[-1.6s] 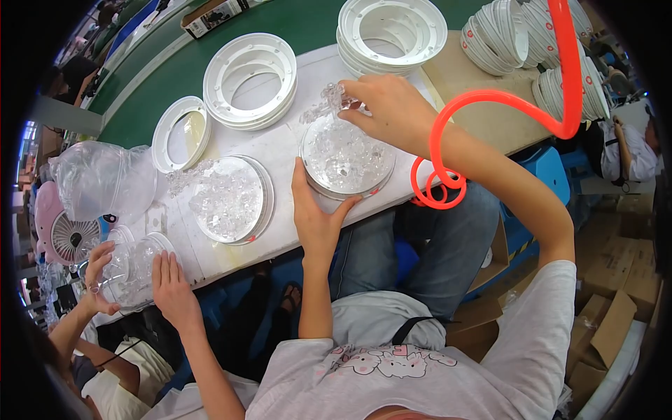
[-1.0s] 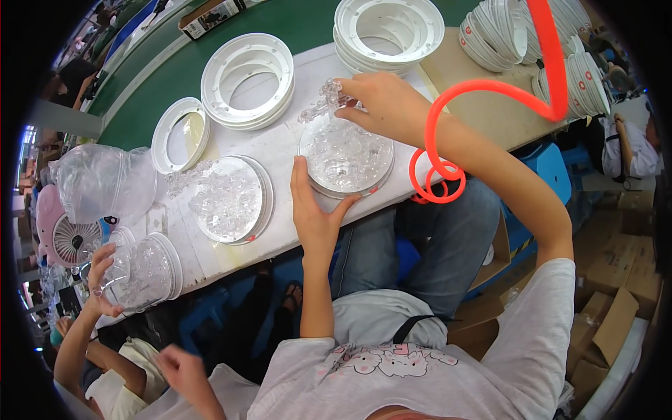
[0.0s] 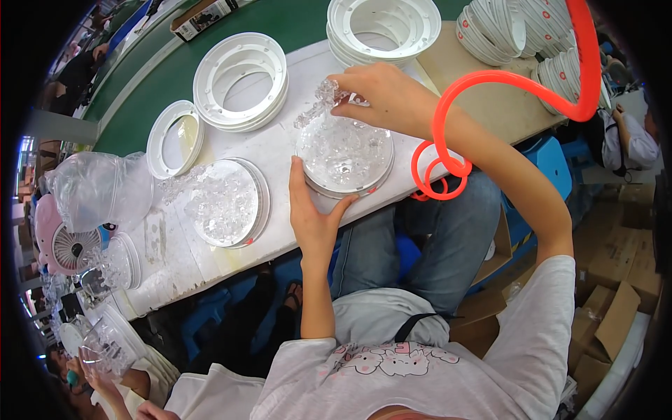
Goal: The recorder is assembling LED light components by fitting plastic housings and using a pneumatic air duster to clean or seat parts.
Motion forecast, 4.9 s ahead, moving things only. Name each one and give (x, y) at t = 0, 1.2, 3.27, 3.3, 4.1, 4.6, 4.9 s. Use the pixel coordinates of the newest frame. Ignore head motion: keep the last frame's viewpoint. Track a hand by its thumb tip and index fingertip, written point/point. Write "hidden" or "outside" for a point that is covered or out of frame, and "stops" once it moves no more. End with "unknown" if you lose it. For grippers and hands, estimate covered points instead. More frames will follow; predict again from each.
left hand: (353, 197)/(297, 160) (351, 196)/(303, 157) (360, 196)/(302, 168) (360, 196)/(302, 167) (359, 196)/(301, 169) (359, 196)/(301, 168) (359, 196)/(305, 173)
right hand: (338, 110)/(338, 93) (341, 108)/(347, 95) (359, 115)/(350, 92) (359, 115)/(349, 92) (352, 120)/(344, 94) stops

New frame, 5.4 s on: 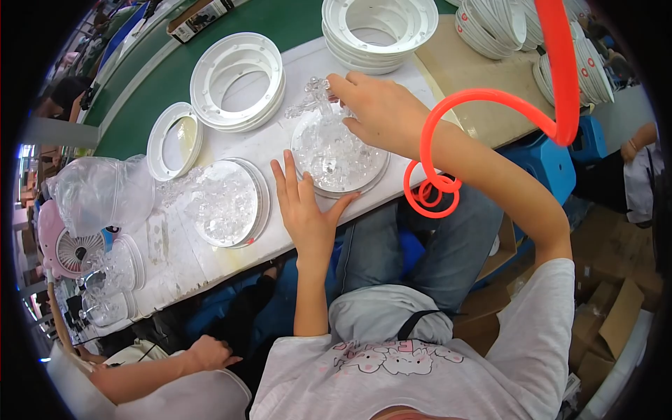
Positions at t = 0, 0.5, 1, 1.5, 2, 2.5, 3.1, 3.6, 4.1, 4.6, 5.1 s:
clear crystal ornament on white disc: (336, 143) (338, 140) (336, 140) (336, 140) (335, 138) (335, 138) (337, 136) (336, 137) (337, 138) (333, 139) (374, 109)
left hand: (353, 193)/(312, 175) (353, 191)/(300, 166) (351, 192)/(304, 171) (353, 194)/(305, 172) (343, 199)/(332, 188) (341, 199)/(336, 187) (343, 199)/(338, 191) (344, 195)/(336, 188) (344, 197)/(338, 188) (347, 204)/(323, 187) (363, 194)/(301, 148)
right hand: (355, 113)/(338, 92) (353, 113)/(347, 90) (354, 113)/(349, 93) (354, 114)/(347, 91) (356, 114)/(345, 93) (352, 117)/(342, 93) (346, 120)/(334, 77) (335, 105)/(338, 82) (338, 108)/(336, 89) (343, 106)/(339, 96) (390, 76)/(379, 80)

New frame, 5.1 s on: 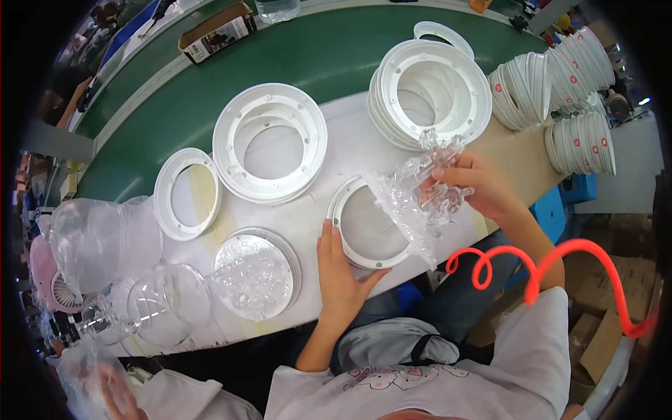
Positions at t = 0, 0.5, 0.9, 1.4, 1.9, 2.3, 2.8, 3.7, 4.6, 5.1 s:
clear crystal ornament on white disc: (415, 199) (427, 189) (424, 186) (441, 190) (448, 173) (455, 181) (449, 179) (384, 225) (380, 218) (381, 216)
left hand: (387, 269)/(335, 225) (386, 268)/(340, 227) (385, 270)/(342, 228) (385, 273)/(352, 228) (380, 270)/(347, 229) (381, 268)/(346, 228) (379, 268)/(339, 228) (379, 259)/(320, 215) (376, 259)/(327, 214) (375, 258)/(333, 214)
right hand: (438, 171)/(421, 166) (455, 163)/(433, 156) (454, 166)/(430, 160) (449, 165)/(424, 162) (477, 168)/(449, 159) (489, 172)/(462, 160) (477, 160)/(451, 150) (390, 181)/(388, 159) (382, 181)/(380, 166) (382, 180)/(379, 166)

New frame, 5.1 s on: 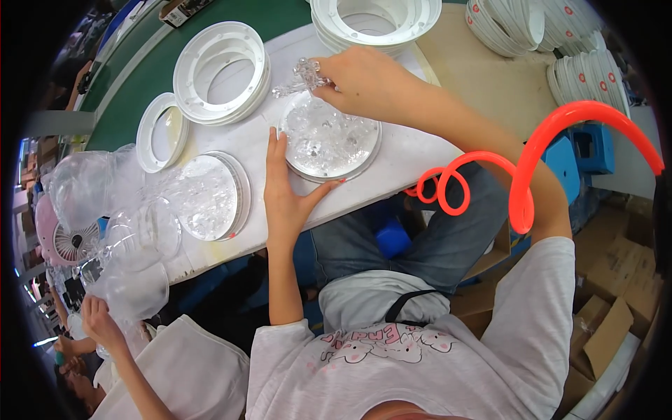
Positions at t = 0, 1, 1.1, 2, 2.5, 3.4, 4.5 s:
clear crystal ornament on white disc: (327, 128) (285, 126) stops
blue air duster gun with orange coiled hose: hidden hidden hidden (436, 208) (433, 242) (416, 234) (443, 260)
clear crystal ornament on white disc: hidden hidden hidden (422, 190) (422, 190) (410, 180) (448, 196)
left hand: (335, 181)/(279, 131) (405, 231)/(359, 168) (397, 209)/(374, 169) (335, 209)/(350, 217) (447, 220)/(444, 204) (391, 179)/(387, 180) (437, 195)/(438, 188)
right hand: (324, 90)/(325, 80) (392, 228)/(402, 195) (370, 249)/(373, 228) (425, 210)/(417, 208) (429, 253)/(444, 255) (414, 239)/(413, 237) (438, 267)/(437, 267)

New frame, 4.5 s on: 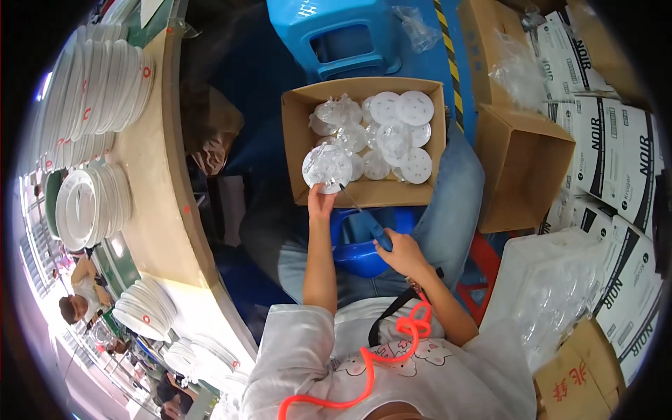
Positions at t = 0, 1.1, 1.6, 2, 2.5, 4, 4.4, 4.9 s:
blue air duster gun with orange coiled hose: (376, 231) (357, 226) (351, 225) (361, 228) (416, 228) (407, 218) (404, 216) (415, 214)
clear crystal ornament on white disc: (327, 168) (314, 167) (310, 165) (301, 166) (141, 281) hidden hidden hidden
clear crystal ornament on white disc: (415, 108) (415, 108) (415, 108) (415, 108) (415, 108) (415, 108) (418, 114) (390, 115)
left hand: (322, 181)/(320, 169) (310, 180)/(304, 169) (309, 179)/(302, 165) (298, 183)/(291, 171) (164, 308)/(158, 285) (418, 129)/(383, 98) (422, 133)/(407, 98) (392, 123)/(377, 105)
right hand: (375, 247)/(381, 241) (368, 247)/(373, 234) (362, 243)/(368, 230) (375, 247)/(375, 234) (411, 248)/(407, 240) (402, 232)/(407, 223) (402, 228)/(406, 221) (413, 230)/(411, 223)

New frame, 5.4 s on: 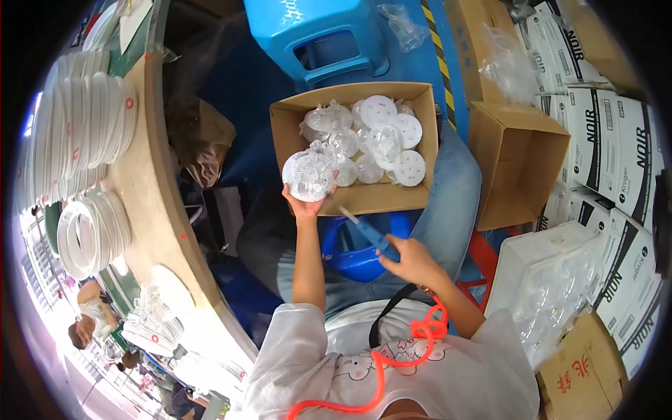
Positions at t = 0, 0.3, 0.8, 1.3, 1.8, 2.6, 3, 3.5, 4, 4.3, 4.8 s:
blue air duster gun with orange coiled hose: (376, 238) (370, 236) (361, 238) (362, 226) (346, 240) (354, 242) (432, 220) (409, 247) (420, 227) (422, 220) (422, 208)
clear crystal ornament on white disc: (309, 174) (295, 177) (287, 178) (278, 180) (283, 178) (274, 180) (177, 251) (163, 237) (154, 236) (155, 242) hidden
left hand: (285, 182)/(306, 156) (273, 191)/(293, 159) (264, 195)/(282, 160) (259, 203)/(273, 165) (265, 198)/(281, 160) (253, 205)/(266, 164) (175, 300)/(164, 226) (149, 292)/(149, 234) (167, 269)/(177, 208) (307, 164)/(292, 147) (364, 150)/(366, 153)
right hand: (380, 259)/(383, 251) (376, 249)/(381, 241) (372, 250)/(375, 240) (369, 247)/(374, 239) (358, 250)/(363, 239) (368, 263)/(369, 244) (422, 247)/(418, 234) (154, 272)/(179, 191) (369, 244)/(373, 219) (415, 242)/(412, 234) (416, 223)/(416, 218)

